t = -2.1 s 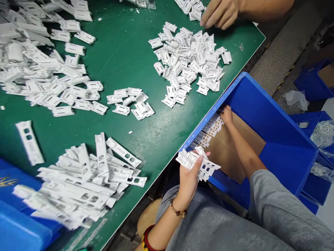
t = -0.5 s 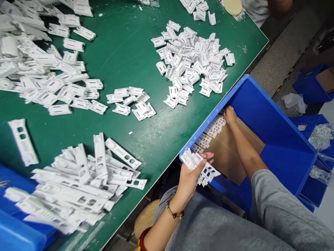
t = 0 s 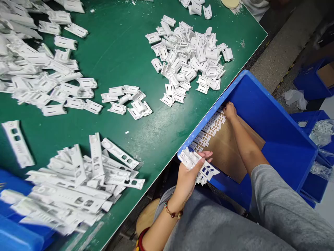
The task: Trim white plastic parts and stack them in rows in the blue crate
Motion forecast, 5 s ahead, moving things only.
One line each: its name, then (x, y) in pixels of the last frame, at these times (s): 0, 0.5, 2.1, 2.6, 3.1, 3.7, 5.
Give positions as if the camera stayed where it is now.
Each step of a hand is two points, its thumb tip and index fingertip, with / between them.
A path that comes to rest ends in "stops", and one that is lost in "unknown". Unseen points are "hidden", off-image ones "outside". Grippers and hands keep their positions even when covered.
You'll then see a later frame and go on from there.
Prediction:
bunch of long white plastic parts: (198, 165) (199, 167) (183, 198) (176, 195) (174, 192) (183, 192) (191, 197)
left hand: (207, 158)/(205, 155) (209, 160)/(204, 156) (196, 192)/(194, 185) (188, 189)/(187, 182) (184, 186)/(183, 181) (192, 191)/(191, 185) (203, 193)/(199, 185)

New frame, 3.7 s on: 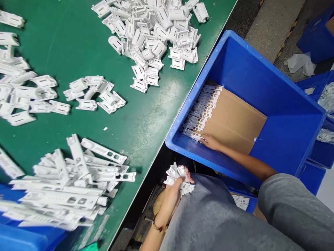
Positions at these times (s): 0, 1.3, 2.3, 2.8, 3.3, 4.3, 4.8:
bunch of long white plastic parts: (179, 178) (187, 183) (194, 186) (201, 189) (199, 193) (206, 194) (208, 181)
long white slotted plastic part: hidden (196, 174) (199, 178) (208, 177) (226, 157) (214, 138) (214, 138)
long white slotted plastic part: hidden hidden hidden hidden hidden (208, 180) (225, 127)
left hand: (188, 177)/(187, 171) (198, 177)/(196, 170) (201, 178)/(200, 175) (209, 179)/(213, 175) (205, 183)/(207, 173) (215, 176)/(215, 183) (214, 183)/(215, 178)
right hand: (201, 140)/(201, 142) (208, 148)/(205, 146) (203, 140)/(203, 138) (208, 171)/(202, 167) (224, 141)/(217, 139) (203, 177)/(205, 173) (233, 123)/(231, 123)

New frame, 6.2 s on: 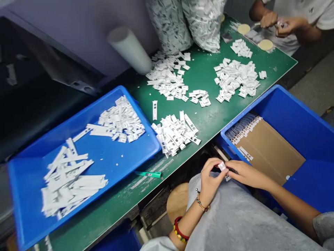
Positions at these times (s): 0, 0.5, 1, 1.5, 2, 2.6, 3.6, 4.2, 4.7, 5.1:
bunch of long white plastic parts: (224, 171) (183, 112) (190, 106) (192, 113) hidden hidden hidden hidden hidden hidden
long white slotted plastic part: (155, 110) (155, 110) (155, 110) (157, 100) (180, 103) (180, 104) hidden hidden hidden hidden
thick bundle of long white plastic parts: hidden hidden hidden hidden (185, 104) (194, 115) (195, 135) (198, 115) (199, 124) (201, 115)
left hand: (225, 168)/(221, 164) (183, 153)/(177, 146) (143, 112)/(145, 113) (159, 105)/(159, 103) (173, 110)/(176, 105) (174, 111)/(177, 114) (194, 142)/(191, 150) (192, 143)/(198, 142) (188, 144)/(196, 140) (186, 146)/(193, 143)
right hand: (225, 171)/(224, 172) (179, 117)/(188, 118) (189, 113)/(192, 113) (191, 119)/(194, 120) (183, 112)/(185, 109) (193, 122)/(195, 122) (195, 143)/(197, 138) (201, 120)/(196, 116) (198, 119)/(198, 124) (203, 115)/(202, 113)

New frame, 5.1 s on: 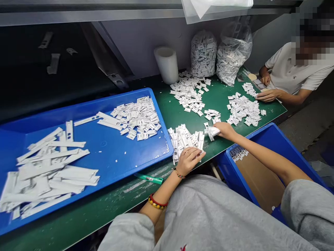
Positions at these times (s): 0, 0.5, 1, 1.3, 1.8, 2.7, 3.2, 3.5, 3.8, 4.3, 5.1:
thick bundle of long white plastic parts: (212, 131) (211, 137) (209, 140) (215, 126) (200, 129) (200, 127) (194, 127) (194, 126) (205, 120) (211, 120) (202, 129)
left hand: (198, 156)/(206, 154) (194, 156)/(202, 155) (207, 161)/(215, 156) (196, 158)/(200, 149) (195, 154)/(192, 142) (194, 155)/(192, 142) (194, 155)/(192, 142) (194, 155)/(192, 142) (195, 155)/(192, 142) (210, 147)/(204, 134) (208, 144)/(200, 132)
right hand: (214, 132)/(213, 129) (213, 131)/(212, 135) (205, 147)/(202, 145) (208, 135)/(211, 133) (200, 138)/(203, 130) (201, 137)/(203, 130) (194, 136)/(199, 128) (197, 135)/(199, 129) (203, 128)/(205, 123) (209, 128)/(212, 122) (200, 135)/(205, 131)

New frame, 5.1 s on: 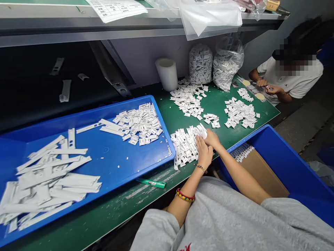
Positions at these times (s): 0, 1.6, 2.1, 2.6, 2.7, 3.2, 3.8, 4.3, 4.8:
thick bundle of long white plastic parts: (201, 132) (218, 132) (218, 137) (216, 136) (219, 137) (216, 136) (212, 138) (204, 170) (206, 172)
small bunch of long white plastic parts: hidden hidden hidden hidden hidden hidden hidden (196, 142) (202, 125)
left hand: (209, 146)/(200, 135) (225, 139)/(215, 127) (223, 140)/(219, 129) (218, 139)/(216, 132) (219, 140)/(218, 133) (217, 139)/(214, 134) (216, 141)/(211, 133) (205, 168)/(204, 163) (207, 168)/(206, 164)

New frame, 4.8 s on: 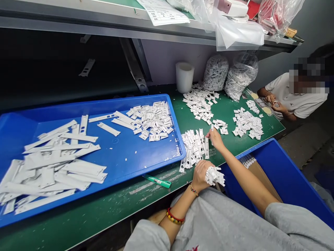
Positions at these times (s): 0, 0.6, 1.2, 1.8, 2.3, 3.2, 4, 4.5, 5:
thick bundle of long white plastic parts: (214, 176) (215, 179) (215, 179) (223, 169) (223, 157) (254, 211) (263, 216) (255, 198) (248, 184)
small bunch of long white plastic parts: (212, 130) (212, 142) (208, 146) (226, 133) (223, 135) (281, 207) (296, 218) (260, 178) (246, 185)
left hand: (215, 172)/(215, 168) (216, 174)/(216, 170) (216, 175)/(215, 171) (224, 168)/(223, 163) (224, 159)/(222, 153) (255, 224)/(262, 209) (267, 228)/(269, 218) unknown
right hand: (210, 131)/(209, 134) (212, 145)/(212, 142) (210, 146)/(206, 148) (224, 133)/(225, 133) (218, 139)/(221, 141) (275, 201)/(267, 200) (286, 207)/(275, 208) (258, 179)/(259, 183) (244, 187)/(245, 188)

